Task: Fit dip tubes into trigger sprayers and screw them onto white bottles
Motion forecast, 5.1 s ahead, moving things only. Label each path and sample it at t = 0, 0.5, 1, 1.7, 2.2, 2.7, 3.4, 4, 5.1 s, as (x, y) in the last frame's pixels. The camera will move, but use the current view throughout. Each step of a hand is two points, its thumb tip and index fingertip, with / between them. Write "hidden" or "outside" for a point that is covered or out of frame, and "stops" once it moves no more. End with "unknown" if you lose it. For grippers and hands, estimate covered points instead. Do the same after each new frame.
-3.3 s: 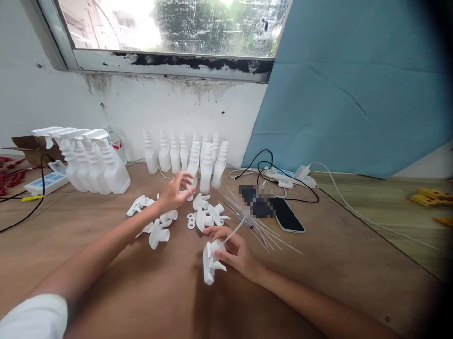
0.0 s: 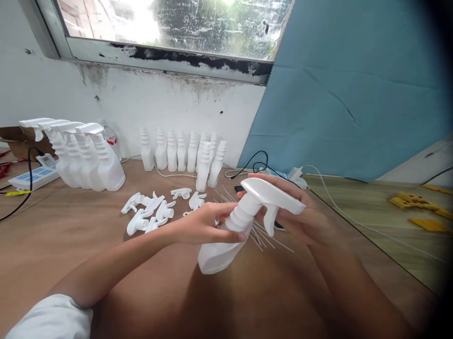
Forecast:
white trigger sprayer with dip tube: (269, 198) (236, 193) (231, 194) (231, 199) (231, 199) (229, 199) (229, 199) (229, 199) (299, 150)
white plastic bottle: (223, 243) (219, 239) (218, 241) (215, 241) (214, 242) (213, 242) (214, 241) (213, 241) (229, 196)
left hand: (247, 239)/(254, 226) (232, 234)/(226, 230) (207, 231)/(213, 206) (204, 197)/(217, 187) (207, 196)/(222, 189) (206, 196)/(221, 188) (207, 197)/(220, 189) (206, 197)/(221, 188) (216, 212)/(218, 193)
right hand: (274, 205)/(251, 178) (232, 204)/(228, 178) (223, 210)/(217, 211) (223, 219)/(221, 201) (219, 220)/(220, 204) (225, 214)/(212, 203) (229, 213)/(214, 204) (224, 219)/(212, 207) (281, 175)/(275, 152)

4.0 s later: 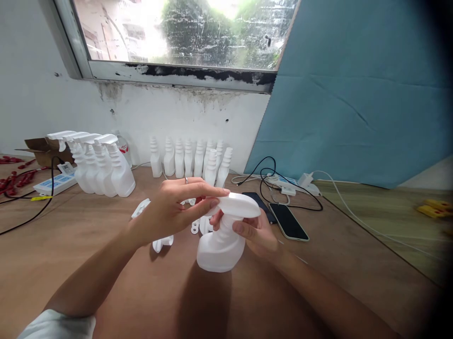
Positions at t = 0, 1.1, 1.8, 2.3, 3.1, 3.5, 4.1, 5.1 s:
white trigger sprayer with dip tube: (236, 206) (302, 159) (146, 142) (133, 143) (123, 142) stops
white plastic bottle: (222, 248) (236, 203) (146, 174) (141, 175) (132, 175) stops
left hand: (214, 204)/(229, 196) (224, 219)/(225, 200) (150, 177)/(141, 170) (145, 180)/(136, 174) (149, 175)/(122, 170) (149, 160)/(126, 151) (179, 169)/(173, 174) (190, 196)/(193, 188)
right hand: (232, 225)/(220, 213) (287, 183)/(280, 161) (296, 173)/(289, 165) (291, 173)/(284, 172) (282, 177)/(278, 175) (266, 183)/(259, 185) (208, 247)/(210, 252) (205, 250)/(199, 251)

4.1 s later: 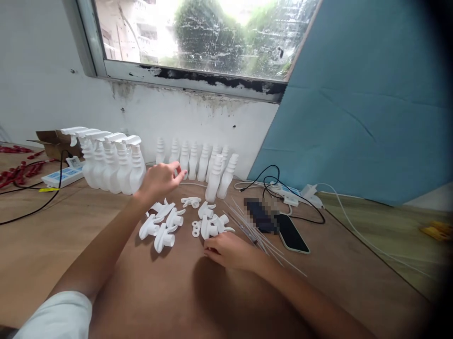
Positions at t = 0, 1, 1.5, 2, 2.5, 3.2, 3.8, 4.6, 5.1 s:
white trigger sprayer: (191, 202) (192, 194) (188, 183) (179, 175) (180, 175) (199, 237) (206, 251) (201, 255) (199, 259)
small white ring gasket: (195, 233) (195, 233) (195, 233) (195, 233) (195, 233) (201, 236) (207, 239) hidden hidden
left hand: (186, 172)/(179, 176) (194, 198)/(196, 190) (192, 181)/(191, 180) (183, 169)/(182, 170) (183, 169)/(184, 163) (202, 225)/(206, 229) (213, 254)/(210, 244) (201, 249)/(203, 247) (204, 244)/(204, 252)
right hand: (209, 251)/(211, 256) (206, 254)/(200, 254) (206, 255)/(199, 255) (206, 254)/(199, 255) (205, 249)/(198, 247) (208, 256)/(204, 259) (219, 243)/(214, 244) (212, 256)/(203, 251) (213, 254)/(202, 253)

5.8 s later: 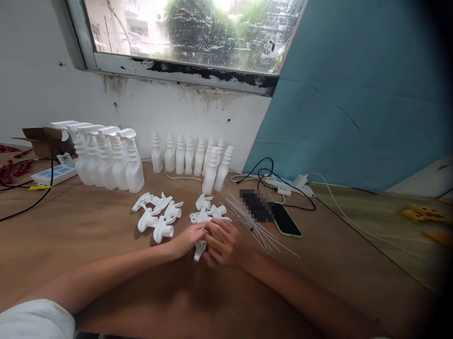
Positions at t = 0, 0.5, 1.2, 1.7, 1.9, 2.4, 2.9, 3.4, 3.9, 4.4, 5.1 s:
thin translucent dip tube: hidden hidden hidden hidden hidden hidden (246, 221) (257, 207) (267, 228) (261, 226) (243, 218)
left hand: (207, 233)/(216, 235) (210, 233)/(216, 238) (209, 247)/(219, 231) (209, 249)/(215, 241) (210, 251)/(214, 245) (211, 250)/(214, 246) (210, 250)/(213, 245) (211, 251)/(213, 246) (212, 250)/(213, 244) (211, 249)/(214, 245) (213, 245)/(212, 244)
right hand: (212, 241)/(203, 237) (214, 238)/(206, 240) (215, 248)/(203, 241) (236, 210)/(230, 213) (244, 214)/(241, 216) (243, 221)/(244, 223) (242, 214)/(243, 216) (235, 219)/(237, 219) (234, 232)/(230, 236) (235, 235)/(230, 240) (217, 232)/(214, 235)

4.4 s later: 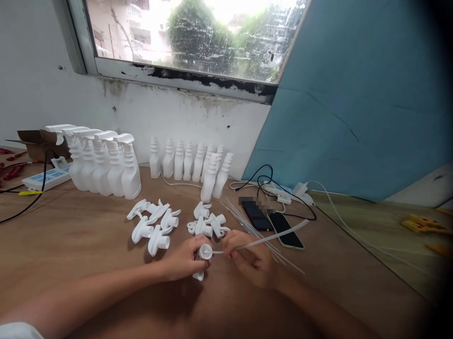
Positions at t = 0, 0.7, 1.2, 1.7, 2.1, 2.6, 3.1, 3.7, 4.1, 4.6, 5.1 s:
white trigger sprayer: (203, 259) (203, 255) (203, 256) (202, 254) (203, 255) (203, 257) (203, 257) (210, 261) (237, 257) (252, 262) (251, 266)
white plastic bottle: (209, 179) (209, 179) (209, 179) (209, 179) (209, 179) (209, 179) (209, 179) (209, 179) (209, 179) (208, 170) (196, 159)
thin translucent dip tube: (262, 241) (243, 230) (244, 233) (256, 237) (250, 234) (253, 241) (266, 259) (240, 215) (252, 205) (236, 212) (228, 212)
left hand: (208, 263)/(211, 258) (210, 258)/(209, 257) (211, 259)/(211, 257) (209, 259)/(210, 258) (207, 260)/(210, 259) (210, 260)/(212, 259) (211, 262)/(213, 258) (217, 265)/(223, 240) (209, 178)/(206, 175) (215, 167)/(211, 153) (202, 169)/(212, 159)
right hand: (234, 250)/(229, 256) (215, 246)/(211, 248) (212, 248)/(208, 258) (212, 244)/(211, 255) (207, 246)/(211, 256) (213, 250)/(209, 258) (216, 253)/(209, 255) (223, 262)/(213, 248) (245, 245)/(235, 245) (253, 240)/(246, 231) (250, 242)/(241, 235)

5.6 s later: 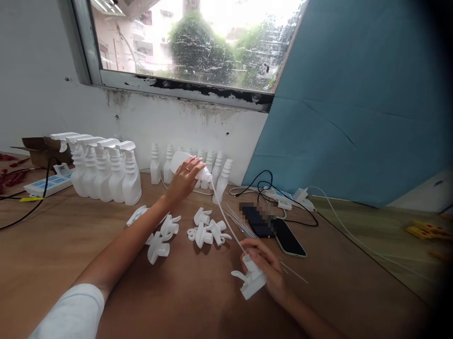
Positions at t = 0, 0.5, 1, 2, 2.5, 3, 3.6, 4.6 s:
white trigger sprayer: (251, 278) (269, 226) (252, 168) (234, 199) (232, 201) (232, 200) (231, 202) (231, 203)
white plastic bottle: (188, 167) (191, 183) (206, 223) (220, 247) (221, 249) (222, 247) (223, 249) (224, 251)
thin translucent dip tube: (225, 218) (236, 193) hidden hidden hidden hidden hidden hidden
left hand: (195, 176)/(205, 166) (206, 188)/(216, 173) (223, 213)/(235, 205) (213, 241)/(215, 233) (226, 193)/(237, 189) (228, 204)/(230, 196) (226, 203)/(229, 198) (227, 204)/(229, 200)
right hand: (252, 251)/(242, 246) (272, 213)/(258, 202) (269, 187)/(247, 187) (231, 211)/(222, 208) (223, 212)/(226, 201) (226, 218)/(226, 206) (226, 219)/(226, 202) (230, 217)/(221, 214)

